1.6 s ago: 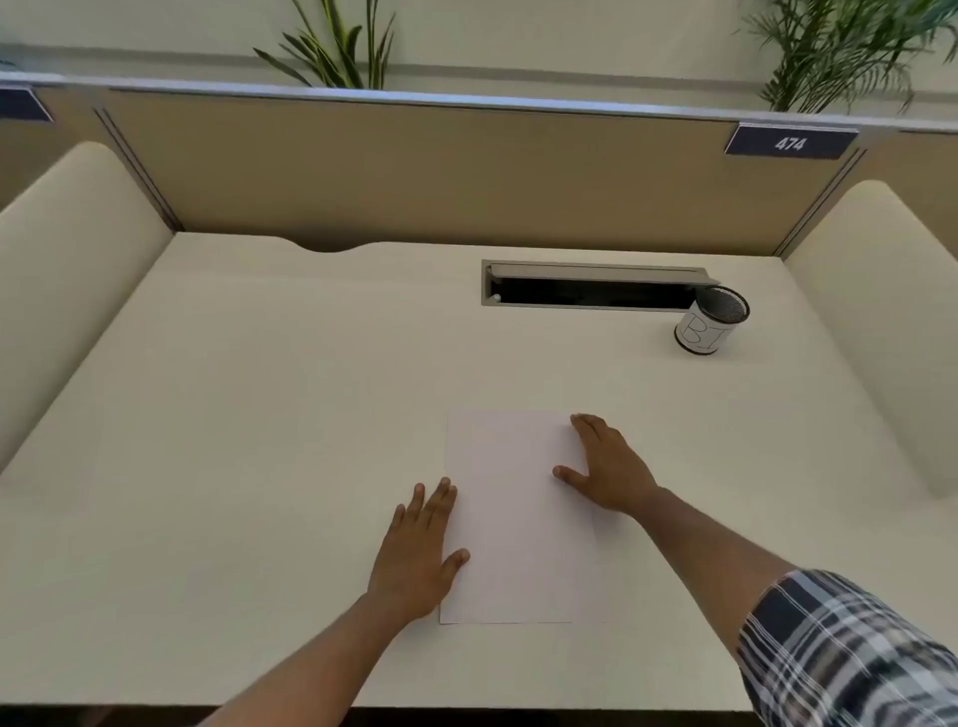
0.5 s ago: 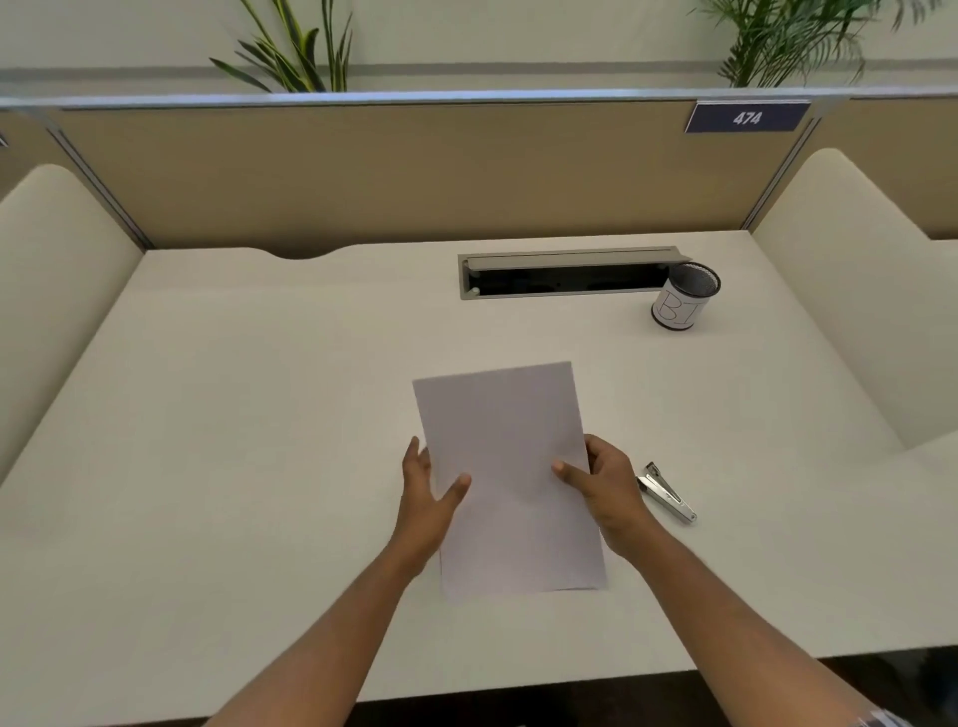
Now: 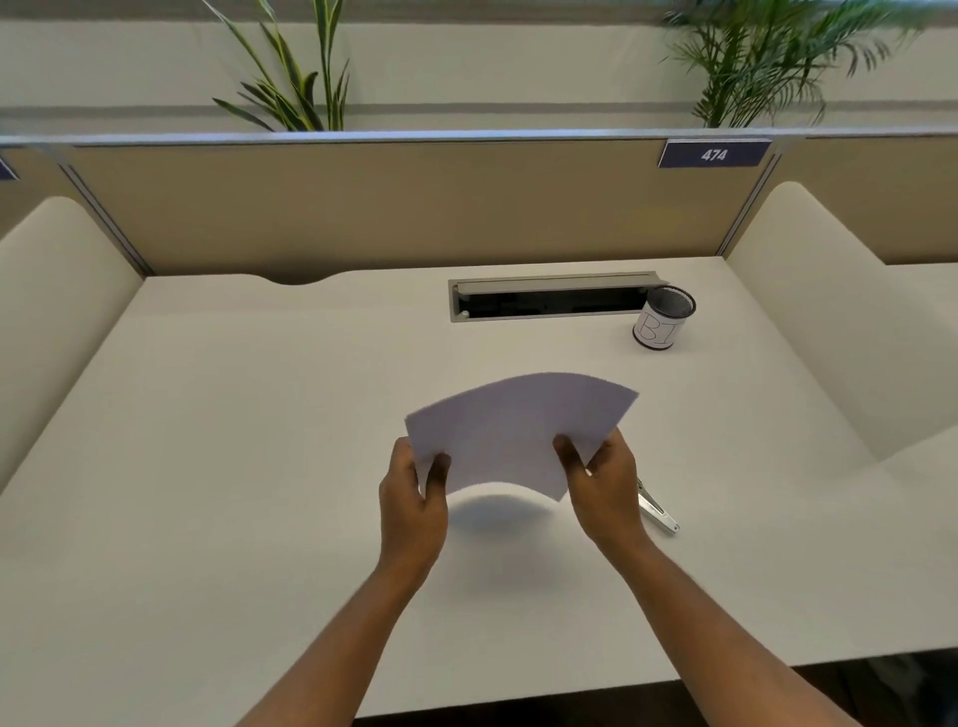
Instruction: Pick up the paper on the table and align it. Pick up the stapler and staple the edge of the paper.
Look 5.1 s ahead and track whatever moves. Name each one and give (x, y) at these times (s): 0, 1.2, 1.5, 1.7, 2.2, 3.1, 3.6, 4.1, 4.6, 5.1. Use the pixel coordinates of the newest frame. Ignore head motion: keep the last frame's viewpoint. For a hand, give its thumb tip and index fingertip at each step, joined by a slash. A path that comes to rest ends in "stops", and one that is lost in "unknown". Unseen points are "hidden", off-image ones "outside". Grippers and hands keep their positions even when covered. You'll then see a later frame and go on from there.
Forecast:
white paper sheets: (509, 430) (489, 454) (490, 480) (490, 471) (497, 421) (492, 427) (456, 446) (459, 441) (446, 428) (449, 429)
small metal stapler: (656, 511) (656, 511) (656, 511) (656, 511) (656, 511) (656, 511) (637, 495) (625, 505) (562, 552) (560, 553)
left hand: (445, 457)/(440, 435) (398, 479)/(390, 470) (398, 499)/(393, 488) (392, 459)/(398, 455) (426, 442)/(369, 408) (445, 489)/(439, 470) (421, 508)/(411, 488) (422, 502)/(412, 482) (413, 493)/(403, 475) (415, 496)/(406, 477)
right hand: (559, 440)/(567, 422) (571, 469)/(571, 455) (574, 481)/(592, 451) (564, 456)/(587, 403) (551, 442)/(550, 433) (554, 470)/(546, 457) (621, 503)/(636, 480) (623, 515)/(633, 503) (556, 545)/(545, 528) (548, 528)/(540, 531)

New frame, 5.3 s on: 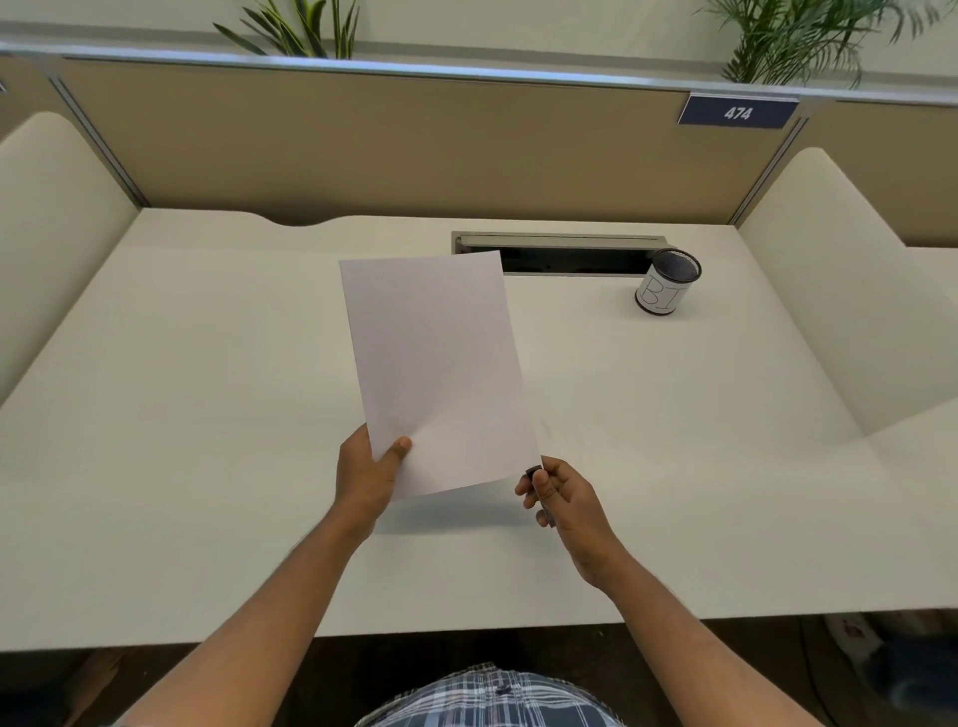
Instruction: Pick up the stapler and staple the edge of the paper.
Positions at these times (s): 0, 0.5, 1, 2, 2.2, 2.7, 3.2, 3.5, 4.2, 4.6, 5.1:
white paper sheets: (442, 373) (442, 372) (442, 373) (444, 369) (445, 372) (435, 375) (424, 377) (423, 378) (422, 378) (428, 391) (437, 413)
small metal stapler: (540, 493) (538, 482) (538, 481) (544, 485) (548, 482) (559, 484) (575, 494) (586, 490) (597, 448) (596, 458) (615, 473)
left hand: (404, 437)/(396, 419) (405, 435)/(396, 418) (406, 435)/(397, 418) (405, 429)/(397, 413) (405, 432)/(396, 415) (402, 435)/(392, 419) (396, 439)/(388, 424) (396, 441)/(389, 425) (396, 439)/(387, 424) (401, 449)/(395, 433) (407, 463)/(404, 454)
right hand: (534, 470)/(524, 473) (538, 467)/(525, 469) (537, 466)/(526, 470) (545, 460)/(527, 476) (560, 448)/(531, 475) (564, 455)/(539, 463) (587, 464)/(551, 473) (594, 458)/(565, 467) (586, 456)/(595, 443) (571, 468)/(582, 437) (539, 456)/(534, 450)

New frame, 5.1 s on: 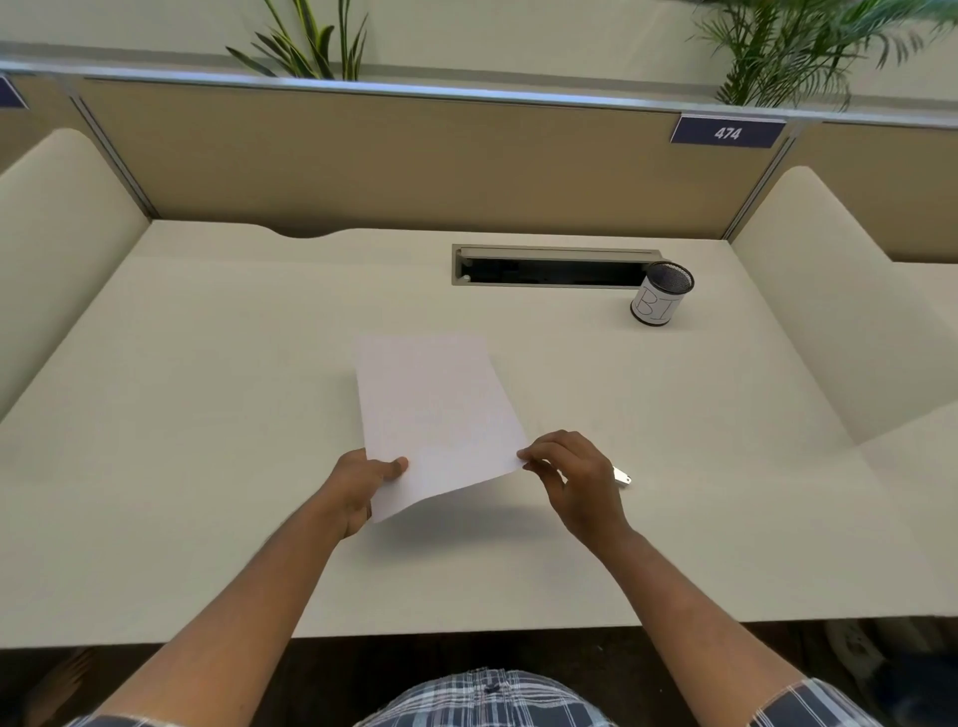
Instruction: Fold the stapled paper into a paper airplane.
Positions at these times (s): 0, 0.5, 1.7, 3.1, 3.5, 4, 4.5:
white paper sheets: (436, 417) (447, 408) (471, 450) (476, 431) (478, 407) (464, 438) (460, 478)
left hand: (406, 465)/(403, 457) (458, 453)/(446, 433) (468, 409)/(473, 414) (475, 393)/(474, 394) (473, 391)/(460, 376) (436, 363)/(435, 360) (437, 361)/(439, 359)
right hand: (534, 459)/(529, 453) (505, 451)/(505, 449) (491, 418)/(482, 421) (494, 408)/(493, 402) (493, 392)/(493, 383) (479, 391)/(470, 366) (490, 366)/(483, 364)

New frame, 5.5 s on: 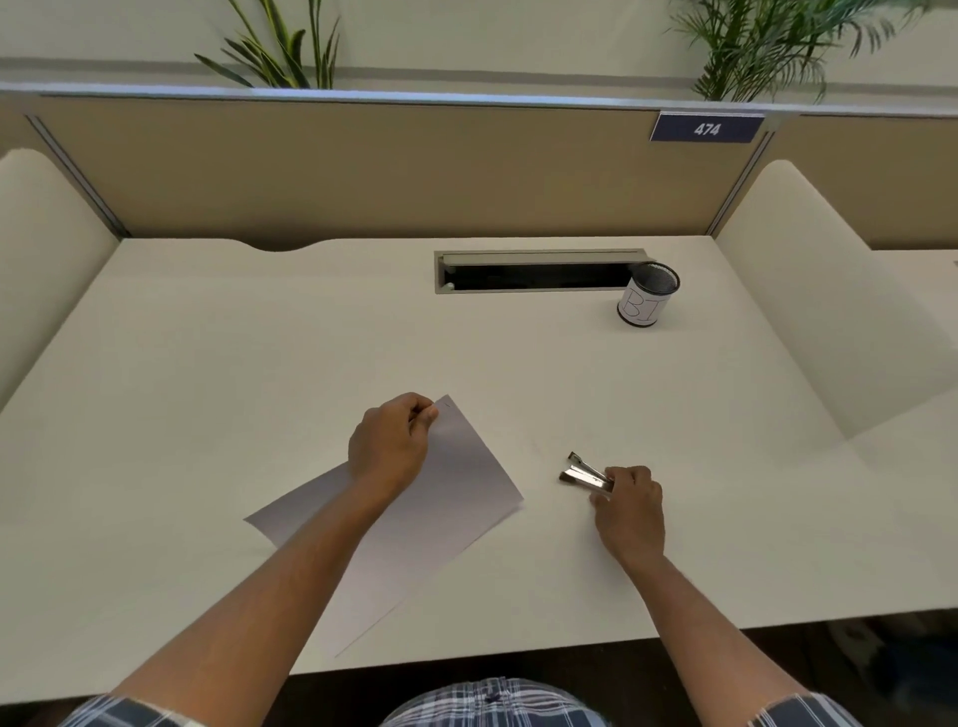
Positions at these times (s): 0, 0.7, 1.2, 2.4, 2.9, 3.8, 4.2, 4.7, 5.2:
white paper sheets: (412, 525) (416, 521) (422, 524) (459, 508) (457, 506) (458, 508) (466, 503) (474, 505) (473, 519)
small metal stapler: (590, 477) (545, 458) (484, 456) (474, 437) (475, 435) (478, 437) (485, 431) (498, 425) (504, 435)
left hand: (428, 405)/(431, 413) (447, 414)/(452, 409) (455, 406)/(459, 399) (458, 411)/(465, 397) (456, 413)/(468, 397) (456, 415)/(468, 401) (468, 416)/(475, 395) (478, 414)/(483, 390) (471, 412)/(475, 395)
right hand: (600, 500)/(609, 483) (546, 431)/(533, 434) (497, 428)/(476, 439) (484, 415)/(474, 419) (486, 412)/(480, 388) (487, 412)/(470, 399) (500, 407)/(478, 398) (514, 406)/(492, 394) (522, 407)/(500, 397)

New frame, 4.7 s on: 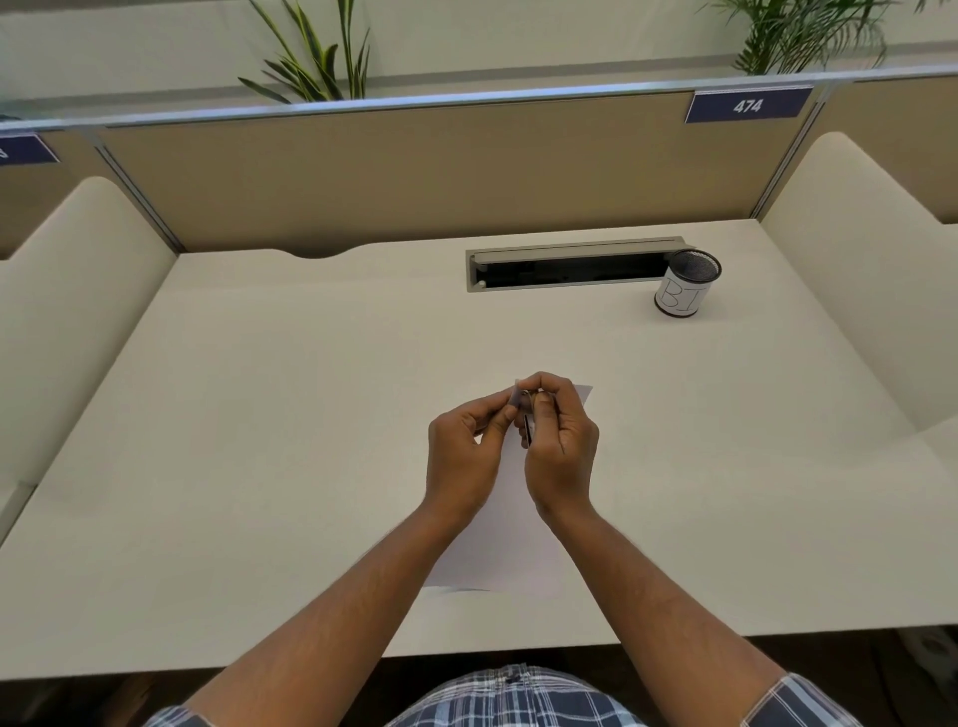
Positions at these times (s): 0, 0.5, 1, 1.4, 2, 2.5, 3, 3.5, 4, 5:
white paper sheets: (507, 498) (506, 512) (510, 508) (505, 513) (514, 518) (499, 531) (405, 503) (458, 498) (465, 486) (467, 490)
small metal stapler: (528, 418) (534, 428) (518, 442) (515, 445) (535, 445) (543, 455) (560, 441) (627, 419) (654, 399) (633, 420)
left hand: (509, 408)/(513, 384) (502, 406)/(505, 389) (501, 414)/(513, 392) (495, 414)/(510, 395) (514, 421)/(523, 397) (513, 409)/(521, 405) (481, 403)/(492, 394) (475, 396)/(484, 385) stops
right hand: (545, 399)/(522, 387) (553, 400)/(531, 390) (538, 408)/(538, 394) (536, 406)/(521, 397) (557, 410)/(528, 403) (544, 424)/(528, 409) (568, 417)/(546, 402) (637, 406)/(615, 400) (652, 382)/(645, 387) (623, 432)/(635, 422)

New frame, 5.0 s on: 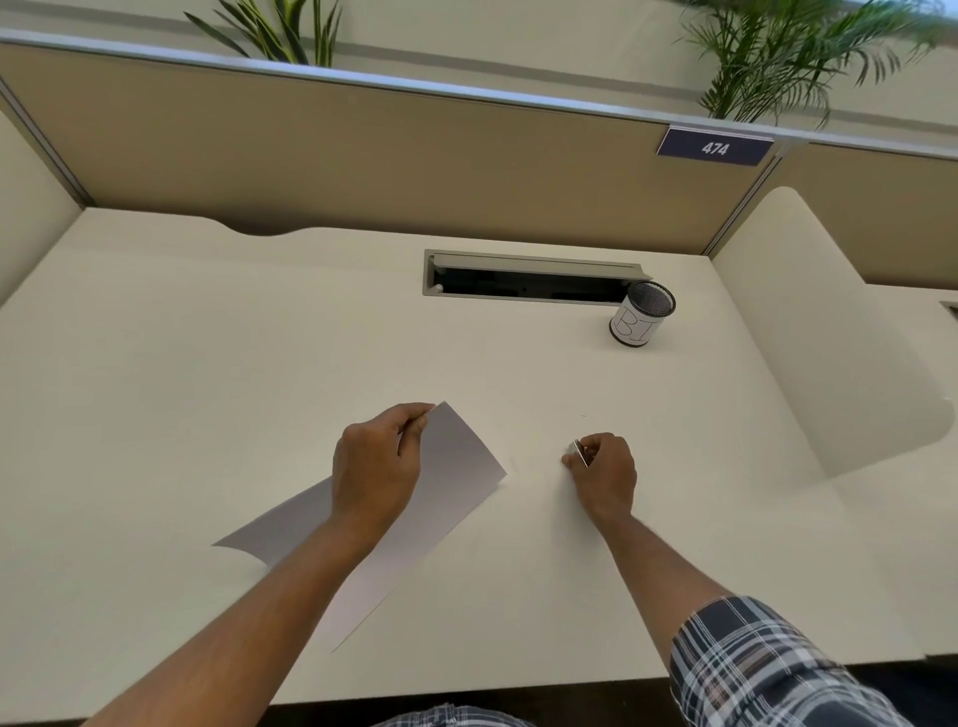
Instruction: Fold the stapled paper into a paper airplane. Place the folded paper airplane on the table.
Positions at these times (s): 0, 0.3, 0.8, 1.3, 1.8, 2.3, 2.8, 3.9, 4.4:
white paper sheets: (401, 528) (401, 531) (432, 490) (444, 415) (440, 434) (422, 456) (424, 473) (436, 399) (440, 377)
small metal stapler: (581, 454) (580, 460) (598, 494) (598, 494) (598, 494) (598, 494) (598, 494) (598, 494) hidden
left hand: (420, 416)/(429, 406) (418, 418)/(426, 406) (384, 393)/(391, 383) (355, 398)/(371, 388) (367, 428)/(369, 406) (365, 410)/(375, 407) (341, 452)/(274, 406) (381, 449)/(355, 437) (369, 427)/(372, 414)
right hand: (568, 461)/(580, 453) (567, 467)/(583, 455) (507, 457)/(511, 438) (510, 423)/(512, 413) (497, 443)/(494, 435) (505, 420)/(545, 364) (529, 444)/(526, 439) (493, 464)/(500, 443) (511, 440)/(516, 419)

